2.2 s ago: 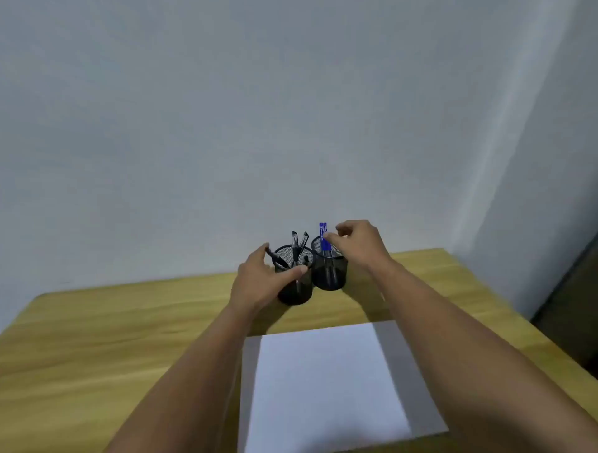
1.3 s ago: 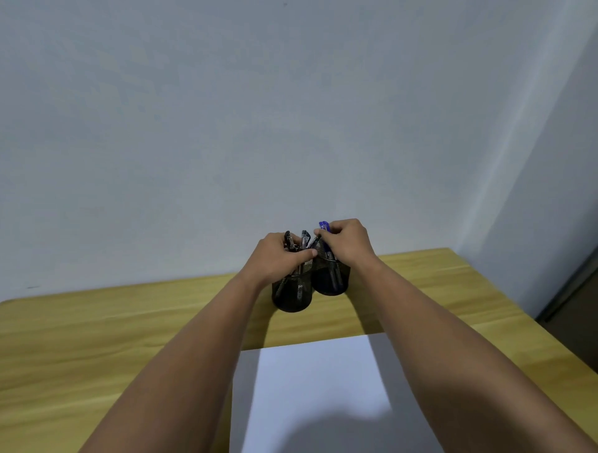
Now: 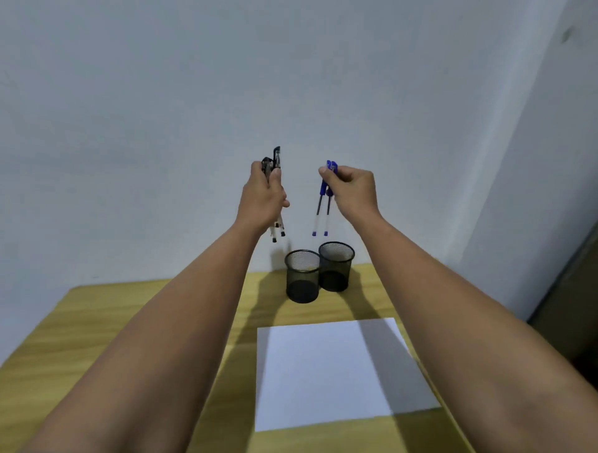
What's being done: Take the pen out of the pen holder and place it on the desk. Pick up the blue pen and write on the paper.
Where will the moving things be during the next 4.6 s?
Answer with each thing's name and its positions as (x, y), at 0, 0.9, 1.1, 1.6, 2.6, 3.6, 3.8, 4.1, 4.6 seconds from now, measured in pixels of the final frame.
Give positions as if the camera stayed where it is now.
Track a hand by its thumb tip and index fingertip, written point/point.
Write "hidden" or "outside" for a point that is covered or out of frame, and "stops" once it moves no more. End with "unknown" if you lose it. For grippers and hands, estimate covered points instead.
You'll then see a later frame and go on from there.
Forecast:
blue gel pen: (330, 198) (239, 339) (238, 341) (240, 342) (325, 274) (332, 334) (332, 335) (352, 336) (329, 304)
blue gel pen: (320, 198) (217, 339) stops
bunch of black pens: (274, 193) (191, 350) (187, 352) (183, 353) (179, 365) stops
blue pen cap: hidden hidden hidden hidden (297, 291) (252, 322) (250, 324) stops
left hand: (275, 170)/(274, 177) (199, 317)/(184, 315) (198, 321)/(182, 320) (192, 317)/(176, 314) (300, 286)/(300, 305) (251, 324)/(249, 313) (272, 336)/(271, 325) (298, 371)/(285, 330) (297, 369)/(287, 329)
right hand: (321, 169)/(325, 188) (219, 319)/(238, 309) (230, 318)/(238, 311) (232, 326)/(241, 320) (318, 262)/(310, 277) (323, 336)/(328, 325) (323, 339)/(327, 325) (340, 341)/(344, 328) (313, 288)/(307, 303)

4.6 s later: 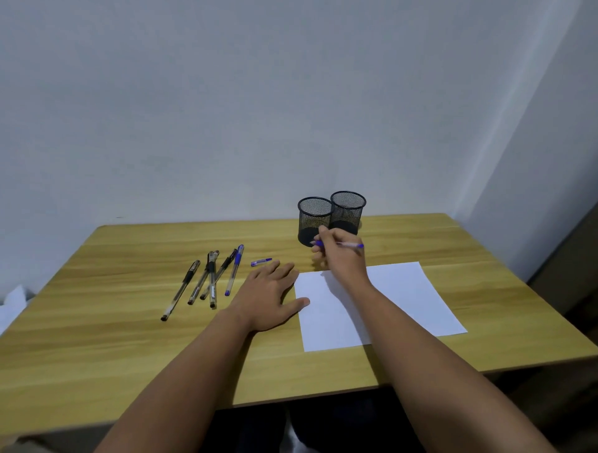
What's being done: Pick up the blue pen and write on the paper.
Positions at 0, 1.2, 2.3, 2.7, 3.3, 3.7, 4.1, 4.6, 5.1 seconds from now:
blue gel pen: (338, 244) (319, 260) (320, 258) (324, 256) (321, 256) (322, 256) (323, 256) (345, 244) (353, 235)
left hand: (306, 298)/(298, 267) (303, 301)/(294, 268) (304, 300)/(294, 269) (304, 301)/(294, 269) (303, 301)/(294, 269) (304, 301)/(294, 269) (304, 301)/(294, 269) (304, 300)/(293, 268) (265, 264)/(259, 254)
right hand: (323, 228)/(317, 242) (296, 257)/(306, 274) (303, 257)/(310, 272) (308, 257)/(316, 270) (306, 261)/(315, 272) (309, 259)/(317, 272) (311, 259)/(319, 268) (323, 247)/(326, 255) (343, 222)/(334, 232)

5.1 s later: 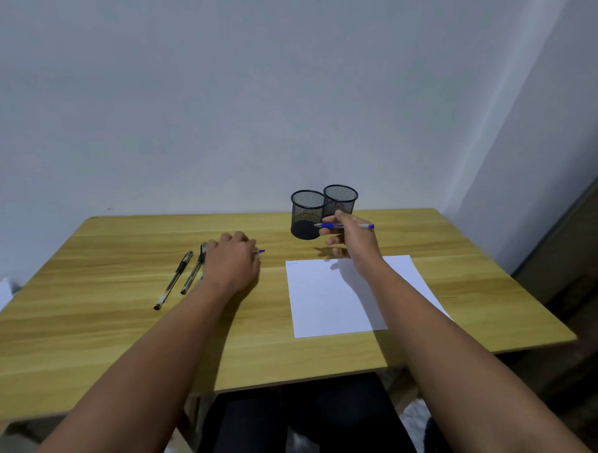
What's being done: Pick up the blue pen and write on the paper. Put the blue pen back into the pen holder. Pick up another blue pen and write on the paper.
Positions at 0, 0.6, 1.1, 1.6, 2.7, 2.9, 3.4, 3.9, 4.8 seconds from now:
blue gel pen: (344, 226) (323, 236) (318, 238) (316, 234) (365, 175) (361, 163) (344, 196) (342, 199) (337, 198)
blue pen cap: (257, 251) (269, 245) (279, 238) (288, 233) (373, 153) (370, 143) (346, 177) (342, 182) (339, 182)
left hand: (258, 254)/(252, 245) (264, 247)/(265, 247) (272, 241)/(275, 240) (280, 232)/(283, 231) (329, 183)/(325, 167) (343, 205)/(323, 182) (338, 212)/(334, 186) (335, 202)/(324, 173) (214, 257)/(216, 244)
right hand: (335, 213)/(326, 222) (321, 233)/(320, 236) (316, 233)/(315, 239) (323, 229)/(318, 233) (355, 181)/(360, 182) (353, 167)/(359, 167) (339, 186)/(346, 188) (346, 173)/(354, 165) (216, 260)/(236, 256)

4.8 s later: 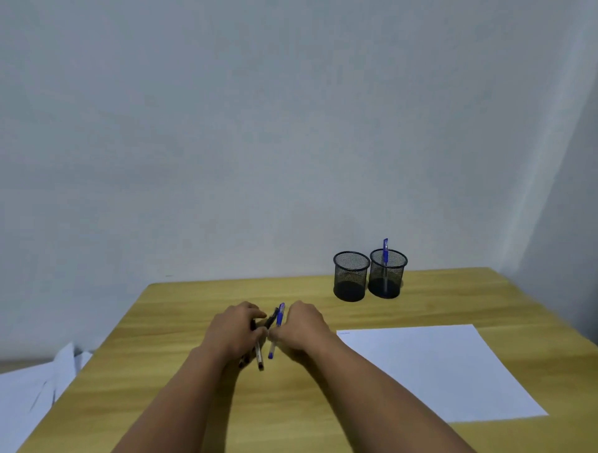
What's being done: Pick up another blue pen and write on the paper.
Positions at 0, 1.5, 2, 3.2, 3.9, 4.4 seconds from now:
blue gel pen: (277, 331) (353, 278) (366, 286) (412, 303) (384, 312) (382, 316)
blue pen cap: (281, 309) (329, 294) (344, 305) hidden (302, 324) (302, 324)
left hand: (265, 327)/(267, 312) (333, 294)/(327, 309) (350, 303)/(342, 325) (336, 336)/(327, 316) (349, 360)/(338, 331) (349, 359)/(338, 331)
right hand: (269, 330)/(287, 326) (358, 271)/(352, 283) (364, 276)/(355, 291) (393, 292)/(394, 304) (357, 302)/(361, 319) (356, 311)/(368, 329)

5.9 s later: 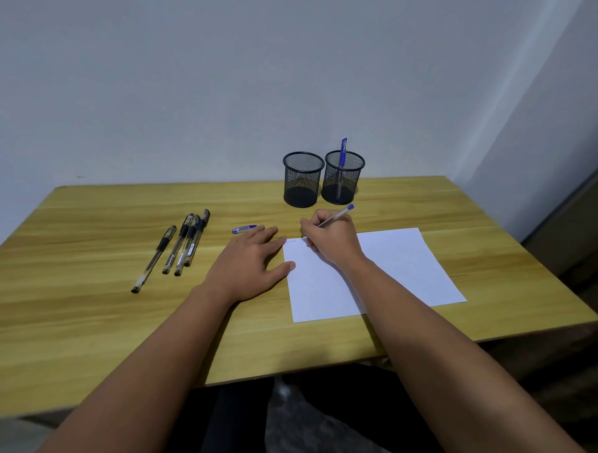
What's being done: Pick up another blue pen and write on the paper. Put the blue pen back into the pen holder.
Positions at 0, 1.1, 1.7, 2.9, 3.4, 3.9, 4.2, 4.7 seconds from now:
blue gel pen: (328, 221) (329, 220) (330, 220) (340, 217) (343, 213) (332, 215) (324, 218) (316, 214)
blue pen cap: (244, 229) (244, 229) (244, 229) (244, 229) (244, 229) (247, 228) (248, 233) (273, 213)
left hand: (291, 263)/(284, 235) (290, 263)/(284, 235) (290, 263)/(284, 235) (290, 264)/(284, 236) (290, 265)/(282, 237) (240, 235)/(240, 227) (238, 231)/(241, 230) (260, 214)/(266, 212)
right hand: (304, 223)/(313, 238) (310, 222)/(317, 236) (312, 222)/(321, 236) (324, 221)/(333, 231) (312, 207)/(326, 224) (318, 207)/(319, 213) (320, 216)/(317, 218) (313, 212)/(309, 213)

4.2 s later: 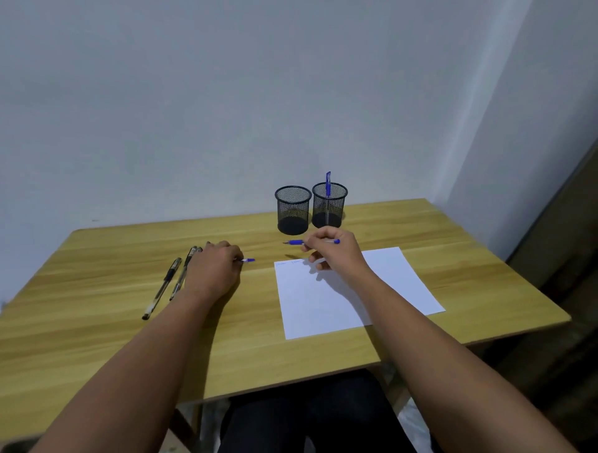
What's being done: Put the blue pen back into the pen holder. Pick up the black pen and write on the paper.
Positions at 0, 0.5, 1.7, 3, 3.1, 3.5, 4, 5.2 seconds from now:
blue gel pen: (312, 242) (303, 238) (321, 235) (332, 191) stops
black gel pen: (201, 265) (201, 265) (201, 265) (201, 265) (201, 265) (202, 266) (204, 268) (283, 207)
blue pen cap: (246, 260) (266, 240) (297, 210) (332, 176) stops
left hand: (236, 259)/(240, 258) (255, 241)/(260, 240) (291, 201)/(294, 207) (337, 206)/(312, 192) (330, 201)/(305, 186) (231, 219)/(225, 205) (194, 256)/(201, 252) (256, 223)/(257, 223)
right hand: (308, 240)/(306, 243) (300, 236)/(297, 238) (319, 235)/(319, 237) (342, 178)/(340, 181) (339, 175)/(337, 178) (259, 209)/(261, 215) (203, 262)/(215, 264) (290, 198)/(296, 201)

